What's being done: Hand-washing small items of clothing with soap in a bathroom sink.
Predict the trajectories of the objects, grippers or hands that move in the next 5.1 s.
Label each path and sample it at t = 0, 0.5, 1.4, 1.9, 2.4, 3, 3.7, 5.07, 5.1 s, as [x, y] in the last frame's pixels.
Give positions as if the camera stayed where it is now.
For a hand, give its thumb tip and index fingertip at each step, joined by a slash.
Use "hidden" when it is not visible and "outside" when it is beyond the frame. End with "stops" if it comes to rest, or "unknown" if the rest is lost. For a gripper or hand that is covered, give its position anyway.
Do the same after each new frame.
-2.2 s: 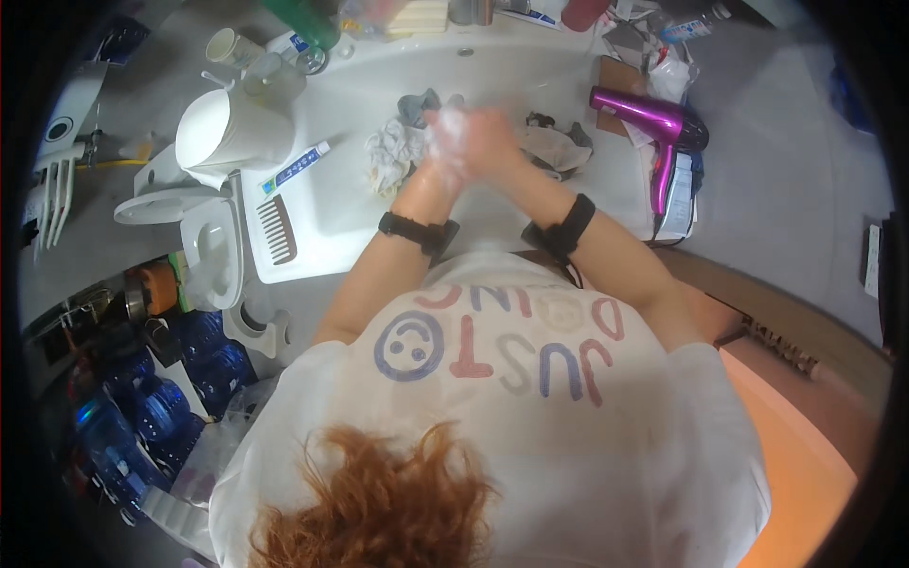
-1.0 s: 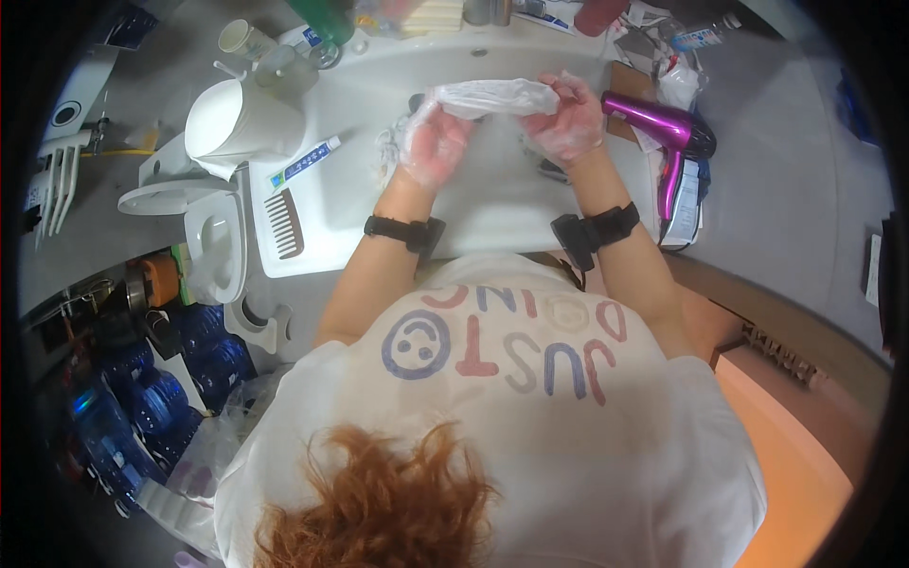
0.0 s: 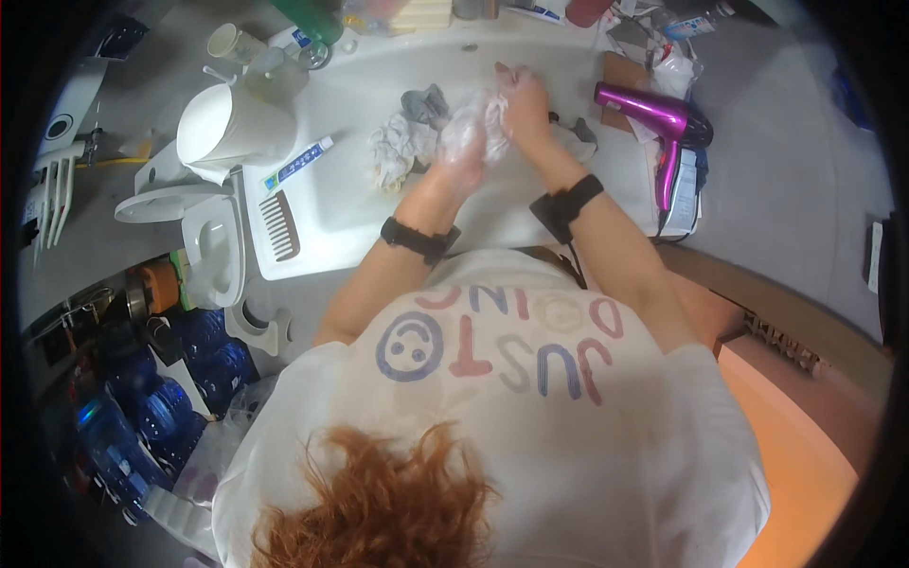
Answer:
white sock: [477, 125] [462, 113] [479, 129] [452, 135] [479, 116] [477, 128] [445, 130] [379, 146] [378, 144]
cream sock: [571, 141] [571, 141] [571, 141] [571, 141] [571, 141] [571, 141] [571, 141] [548, 127] [548, 125]
grey sock: [584, 131] [584, 131] [584, 131] [584, 131] [584, 131] [584, 131] [584, 131] [541, 143] [536, 137]
left hand: [475, 97]/[489, 99] [433, 78]/[464, 84] [483, 109]/[492, 99] [466, 103]/[487, 100] [461, 84]/[490, 88] [474, 97]/[487, 98] [436, 97]/[458, 101] [390, 126]/[368, 122] [387, 125]/[360, 121]
right hand: [473, 86]/[487, 76] [474, 85]/[476, 104] [482, 86]/[487, 86] [452, 115]/[465, 112] [492, 73]/[484, 82] [480, 93]/[488, 84] [436, 135]/[457, 133] [554, 140]/[561, 126] [551, 136]/[560, 123]

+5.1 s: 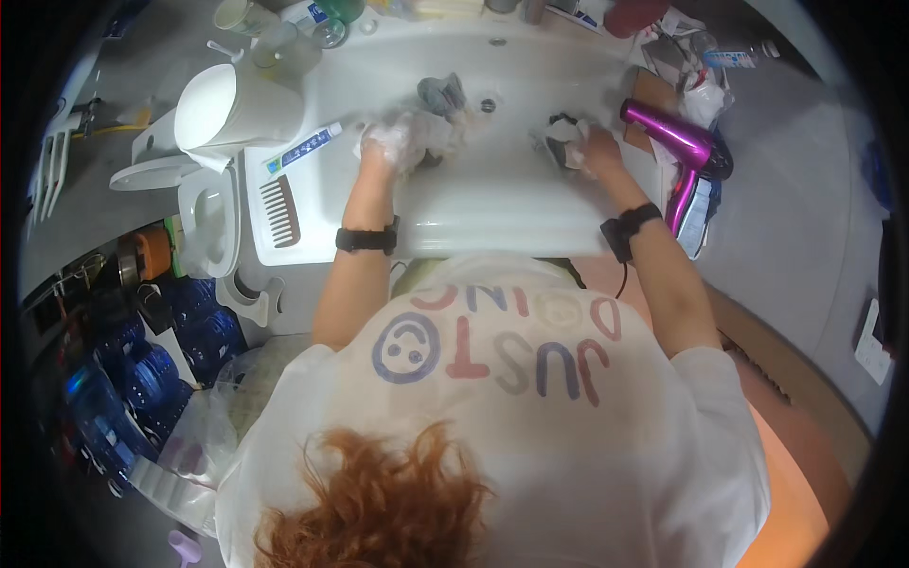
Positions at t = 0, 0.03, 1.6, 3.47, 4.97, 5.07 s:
cream sock: [571, 139] [572, 138] [498, 117] [497, 128] [509, 114] [504, 106]
grey sock: [558, 149] [554, 142] [507, 144] [507, 150] [502, 130] [497, 125]
left hand: [406, 116]/[383, 108] [403, 114]/[374, 105] [488, 101]/[508, 108] [494, 102]/[506, 108] [487, 91]/[487, 87] [473, 81]/[478, 78]
right hand: [572, 148]/[581, 134] [570, 144]/[580, 132] [493, 97]/[501, 88] [502, 98]/[499, 94] [502, 100]/[494, 111] [510, 103]/[503, 109]

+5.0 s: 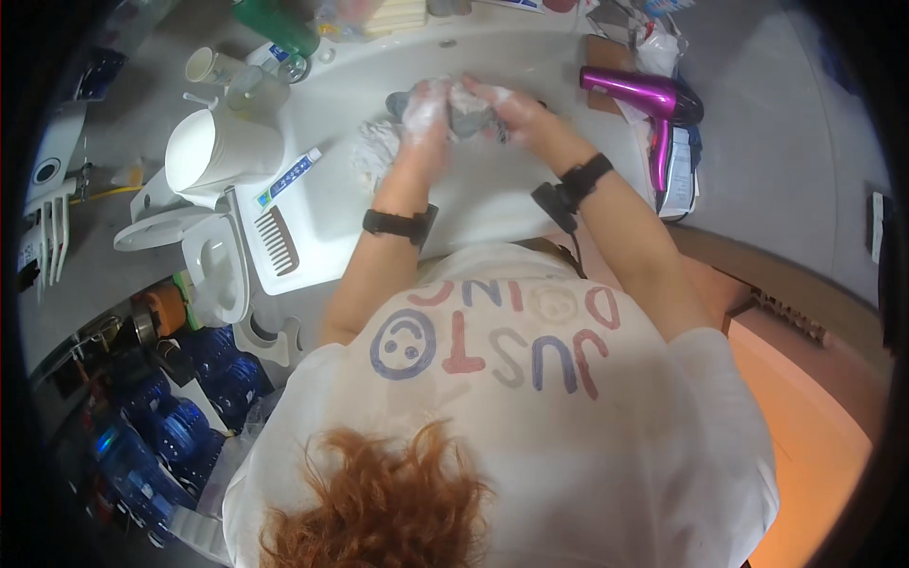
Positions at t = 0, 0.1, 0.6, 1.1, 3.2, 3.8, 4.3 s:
cream sock: [463, 97] [457, 90] [445, 123] [475, 103] [473, 94] [477, 109] [458, 117]
grey sock: [469, 119] [462, 115] [471, 123] [480, 131] [505, 118] hidden hidden
left hand: [449, 87]/[449, 83] [434, 80]/[439, 77] [440, 91]/[457, 88] [453, 86]/[462, 89] [436, 75]/[449, 83] [470, 82]/[486, 80] [455, 88]/[475, 86]
right hand: [463, 91]/[459, 105] [469, 92]/[466, 100] [446, 117]/[447, 106] [474, 90]/[488, 98] [493, 63]/[489, 68] [472, 77]/[482, 70] [458, 111]/[450, 90]

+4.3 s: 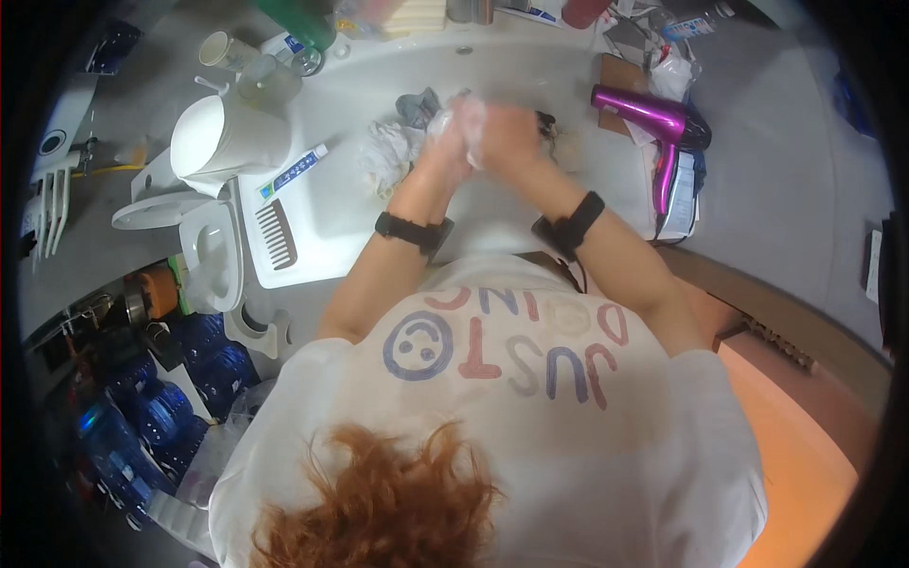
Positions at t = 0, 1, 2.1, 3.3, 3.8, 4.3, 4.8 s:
cream sock: [469, 125] [437, 127] [443, 128] [432, 133] stops
grey sock: hidden hidden hidden [492, 115] [489, 119] [488, 125] [479, 101]
left hand: [469, 95]/[489, 96] [444, 96]/[466, 95] [454, 90]/[474, 101] [476, 111]/[473, 116] [493, 94]/[510, 106] [486, 97]/[495, 110] [419, 96]/[419, 93]
right hand: [470, 119]/[463, 98] [445, 123]/[452, 116] [442, 140]/[454, 119] [519, 68]/[503, 86] [485, 104]/[481, 82] [482, 96]/[496, 83] [533, 97]/[527, 95]

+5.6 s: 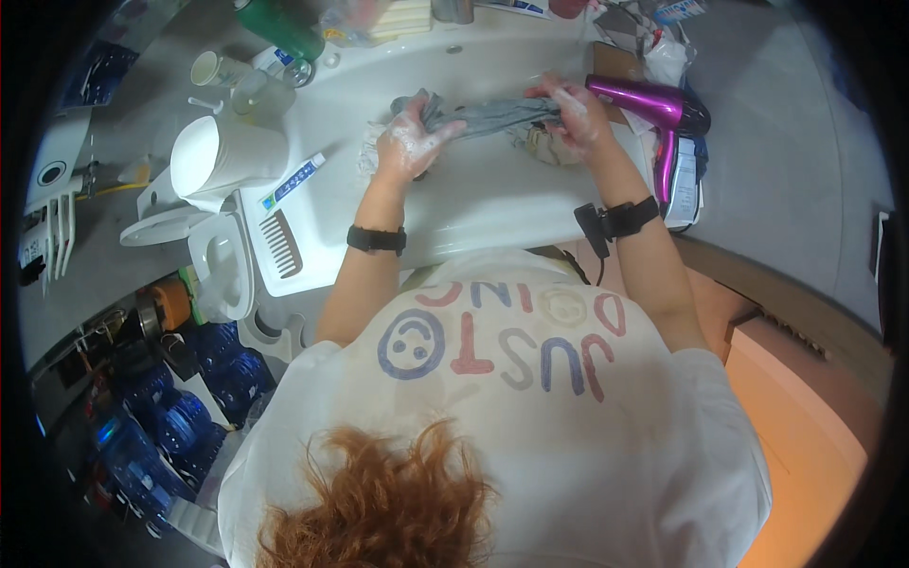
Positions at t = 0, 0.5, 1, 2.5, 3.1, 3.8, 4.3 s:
grey sock: [486, 115] [473, 97] [453, 132] [471, 123] [450, 117] [442, 125] hidden
left hand: [449, 120]/[423, 101] [410, 98]/[414, 91] [453, 103]/[476, 106] [443, 93]/[452, 94] [448, 100]/[463, 103] [451, 105]/[466, 107] [434, 110]/[452, 112]
right hand: [549, 80]/[536, 81] [538, 74]/[524, 80] [447, 145]/[455, 134] [481, 106]/[480, 107] [452, 119]/[450, 107] [440, 123]/[444, 110] [434, 141]/[436, 131]

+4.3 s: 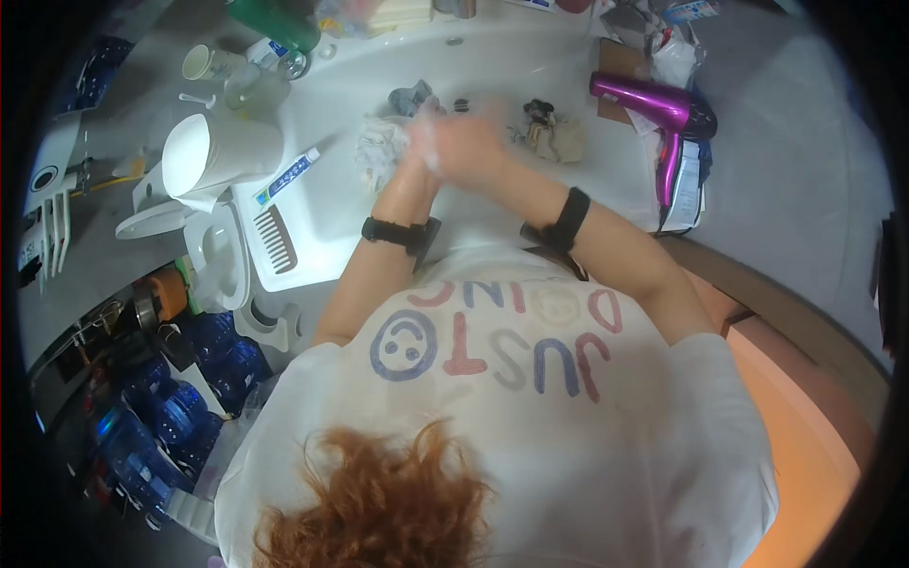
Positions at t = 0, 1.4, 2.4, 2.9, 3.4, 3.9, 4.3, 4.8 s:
grey sock: hidden [462, 120] [379, 132] stops
cream sock: [558, 141] [558, 141] [478, 116] [473, 116] [469, 114] [444, 122] [446, 123] [473, 125]
left hand: [438, 103]/[457, 105] [433, 87]/[439, 95] [483, 83]/[504, 89] [466, 89]/[486, 98] [457, 84]/[480, 86] [443, 79]/[465, 80] [447, 89]/[469, 91] [469, 91]/[491, 101]
right hand: [436, 135]/[439, 125] [476, 99]/[484, 94] [480, 103]/[490, 90] [468, 95]/[481, 88] [469, 80]/[468, 79] [445, 115]/[451, 96] [442, 129]/[441, 115] [476, 72]/[483, 73]

